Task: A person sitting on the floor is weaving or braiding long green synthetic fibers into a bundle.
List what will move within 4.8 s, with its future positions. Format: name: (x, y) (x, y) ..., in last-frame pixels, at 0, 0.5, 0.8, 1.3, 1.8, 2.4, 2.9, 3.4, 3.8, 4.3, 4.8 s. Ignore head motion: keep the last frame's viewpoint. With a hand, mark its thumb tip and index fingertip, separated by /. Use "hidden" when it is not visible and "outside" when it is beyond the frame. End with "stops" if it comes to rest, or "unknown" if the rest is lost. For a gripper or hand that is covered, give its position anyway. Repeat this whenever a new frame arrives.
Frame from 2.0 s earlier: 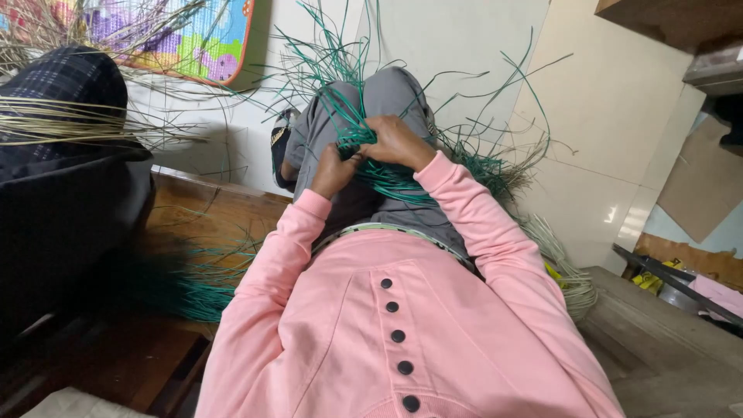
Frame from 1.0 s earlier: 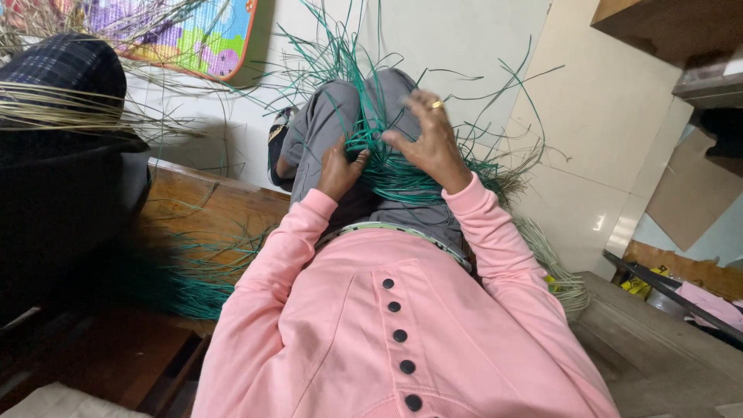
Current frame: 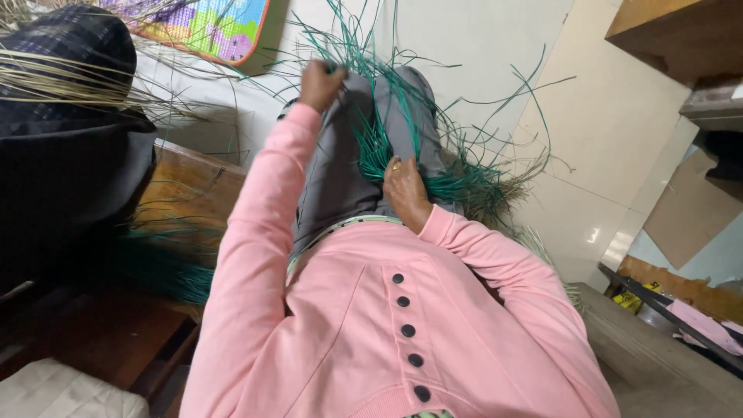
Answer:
partly woven green fiber bundle: (376, 163) (379, 156) (376, 159) (382, 164) (380, 162) (380, 165) (382, 167) (388, 155) (406, 132) stops
right hand: (392, 175)/(396, 155) (398, 178)/(396, 157) (394, 178)/(393, 156) (456, 209)/(470, 216) (410, 166)/(409, 153) (380, 198)/(376, 188) (568, 203)/(572, 216) (412, 166)/(442, 125) (404, 151)/(418, 122) (395, 151)/(412, 150) (399, 152)/(422, 167)

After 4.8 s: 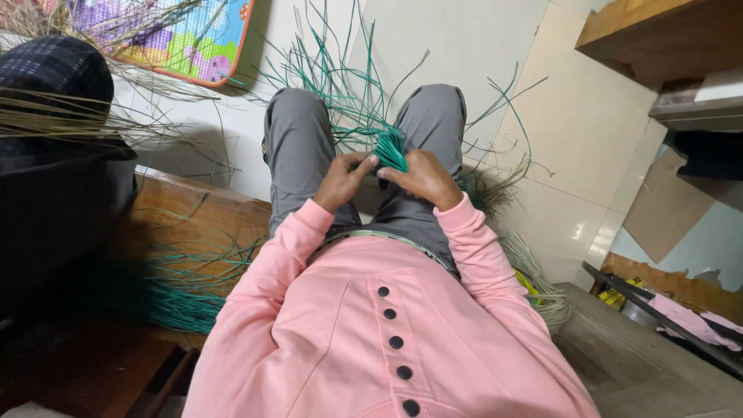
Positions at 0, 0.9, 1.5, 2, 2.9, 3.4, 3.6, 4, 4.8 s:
partly woven green fiber bundle: (390, 151) (386, 158) (379, 155) (377, 155) stops
left hand: (377, 160)/(377, 163) (360, 167)/(357, 168) (363, 167)/(355, 167) (361, 165)/(351, 173) (358, 161)/(351, 172) (357, 158)/(351, 169) (349, 156)/(348, 168) (349, 164)/(351, 153) (352, 160)/(351, 163)
right hand: (384, 167)/(407, 181) (392, 165)/(410, 199) (384, 166)/(395, 201) (381, 163)/(395, 195) (379, 170)/(396, 197) (377, 170)/(396, 190) (377, 171)/(398, 183) (380, 171)/(400, 172) (382, 174)/(392, 150)

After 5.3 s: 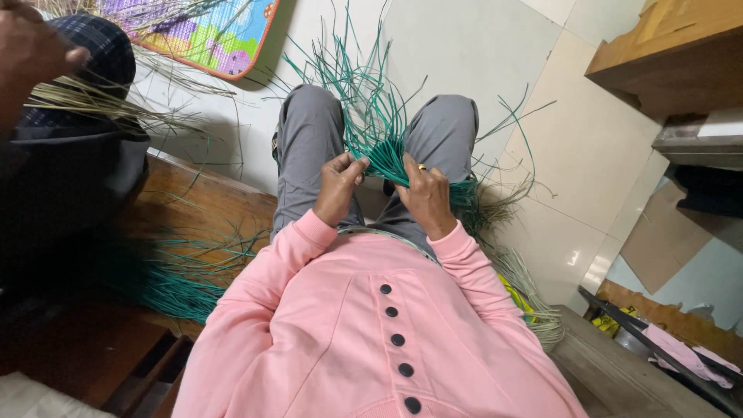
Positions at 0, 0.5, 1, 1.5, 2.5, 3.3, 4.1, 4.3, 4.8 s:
partly woven green fiber bundle: (387, 160) (387, 162) (390, 162) (397, 171) (399, 168) (398, 170) (396, 171) (396, 171) (397, 161)
left hand: (368, 162)/(366, 168) (371, 159)/(366, 169) (372, 162)/(371, 163) (373, 166)/(374, 165) (381, 167)/(374, 172) (385, 172)/(376, 175) (389, 171)/(381, 174) (392, 169)/(384, 173) (383, 169)/(383, 162)
right hand: (393, 175)/(404, 155) (394, 174)/(404, 154) (392, 179)/(409, 153) (379, 192)/(399, 194) (391, 191)/(398, 195) (391, 190)/(400, 195) (386, 192)/(397, 190) (389, 190)/(400, 186) (394, 184)/(414, 157)

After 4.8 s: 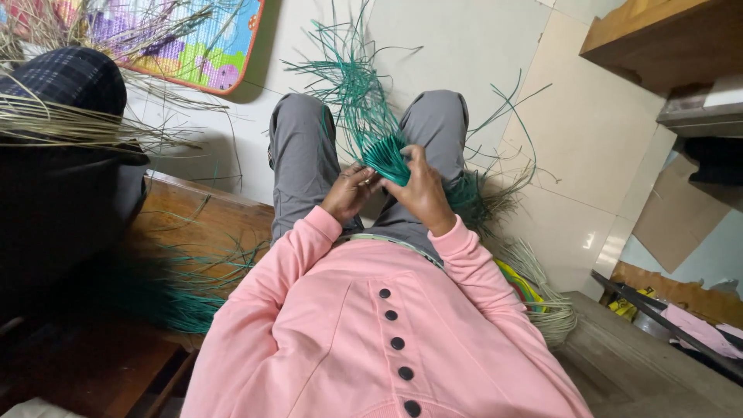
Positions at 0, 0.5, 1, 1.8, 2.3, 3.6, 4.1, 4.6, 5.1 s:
partly woven green fiber bundle: (387, 158) (391, 148) (387, 149) (383, 155) (381, 158) (388, 147) (387, 151) (395, 172) (407, 182)
left hand: (374, 168)/(373, 160) (374, 168)/(370, 170) (365, 173)/(371, 175) (362, 157)/(358, 161) (364, 158)/(354, 165) (376, 184)/(366, 194) (355, 138)/(392, 155) (385, 106)/(384, 75) (394, 164)/(417, 94)
right hand: (385, 182)/(403, 153) (390, 170)/(400, 176) (401, 173)/(406, 161) (398, 184)/(404, 156) (402, 184)/(400, 156) (394, 171)/(408, 151) (386, 178)/(404, 144) (407, 223)/(410, 180) (404, 220)/(411, 168)

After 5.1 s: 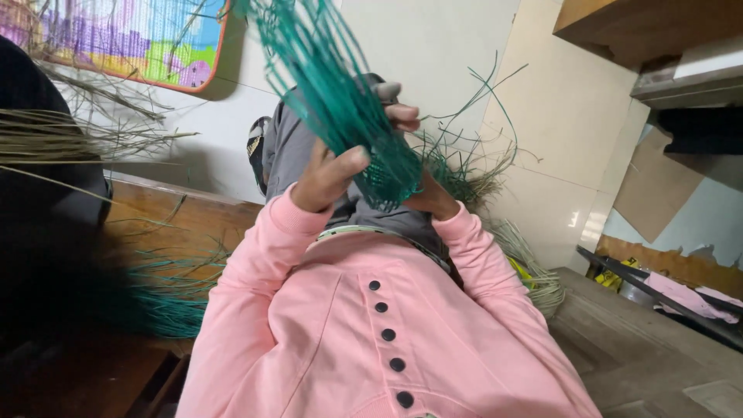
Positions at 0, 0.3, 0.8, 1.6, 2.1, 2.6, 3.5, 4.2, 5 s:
partly woven green fiber bundle: (385, 174) (379, 179) (389, 190) (378, 194) (370, 197) (368, 196) (357, 193) (352, 151) (352, 154)
left hand: (369, 156)/(388, 84) (335, 147)/(359, 91) (335, 280)/(375, 258) (339, 361)/(358, 328) (329, 353)/(355, 321) (325, 362)/(355, 325) (294, 290)/(340, 243) (312, 45)/(260, 20) (335, 148)/(325, 159)
right hand: (386, 213)/(391, 161) (383, 210)/(388, 159) (414, 225)/(416, 183) (406, 224)/(405, 185) (401, 226)/(397, 191) (400, 224)/(395, 191) (359, 211)/(354, 182) (354, 183)/(370, 160) (376, 201)/(383, 183)

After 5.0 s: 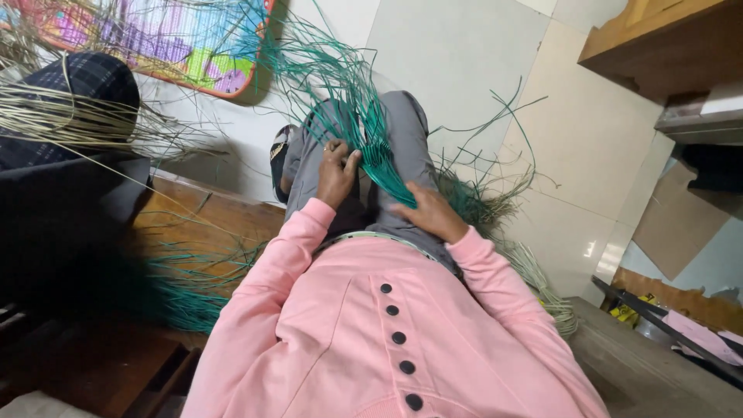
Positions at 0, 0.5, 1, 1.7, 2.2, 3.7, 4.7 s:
partly woven green fiber bundle: (376, 160) (370, 170) (331, 167) stops
bunch of loose green fibers: (168, 300) (168, 300) (168, 300) (168, 300) (157, 306) (151, 318) (174, 323)
left hand: (360, 153)/(349, 163) (362, 168)/(356, 167) (215, 233)/(205, 230) (200, 310)/(196, 310) (193, 305)/(184, 308) (197, 300)/(181, 294) (228, 281)/(225, 286)
right hand: (396, 207)/(404, 190) (467, 204)/(475, 201) (424, 175)/(423, 162) (402, 165)/(400, 156) (394, 162)/(391, 152) (398, 155)/(397, 144) (304, 205)/(296, 201)

